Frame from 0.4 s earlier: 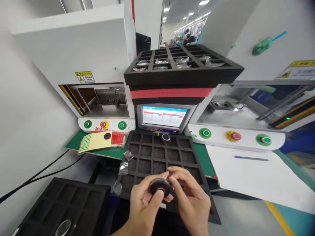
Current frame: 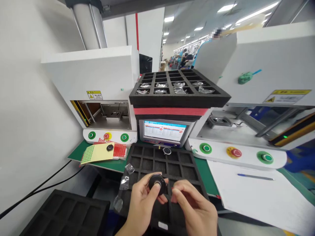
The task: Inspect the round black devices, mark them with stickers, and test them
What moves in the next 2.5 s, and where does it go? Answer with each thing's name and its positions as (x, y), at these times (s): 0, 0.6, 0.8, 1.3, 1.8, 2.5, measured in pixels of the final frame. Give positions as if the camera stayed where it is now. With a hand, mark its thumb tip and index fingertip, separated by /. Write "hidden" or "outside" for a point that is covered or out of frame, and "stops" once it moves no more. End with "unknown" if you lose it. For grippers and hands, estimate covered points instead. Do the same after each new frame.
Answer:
round black smartwatch with silver case: (157, 184) (172, 192) (172, 197) (168, 198) stops
left hand: (162, 178)/(162, 173) (172, 200)/(174, 181) (172, 209)/(174, 183) (167, 212)/(168, 186) (168, 211)/(168, 184) (171, 214)/(168, 185)
right hand: (172, 184)/(172, 195) (174, 194)/(176, 203) (174, 199)/(176, 210) (168, 203)/(169, 212) (167, 210)/(169, 210) (163, 198)/(176, 214)

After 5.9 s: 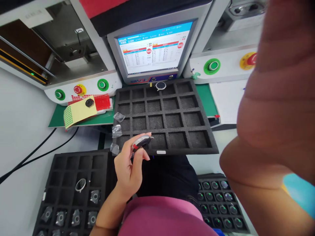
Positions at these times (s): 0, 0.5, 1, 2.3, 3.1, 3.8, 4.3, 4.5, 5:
round black smartwatch with silver case: (142, 143) (144, 142) (141, 127) (149, 145) (151, 145) (130, 103) (137, 97) stops
left hand: (142, 146)/(147, 134) (142, 148)/(146, 136) (141, 135)/(145, 121) (149, 153)/(158, 130) (150, 155)/(157, 134) (128, 108)/(130, 102) (137, 100)/(135, 99) (135, 100)/(140, 95) (138, 96)/(140, 99)

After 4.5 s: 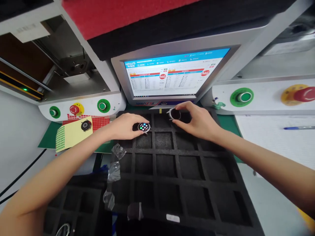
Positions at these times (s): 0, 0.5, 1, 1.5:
round black smartwatch with silver case: (175, 114) (179, 123) stops
right hand: (173, 120)/(175, 111) (177, 129)/(182, 122) (177, 126)/(184, 120) (177, 126)/(185, 120)

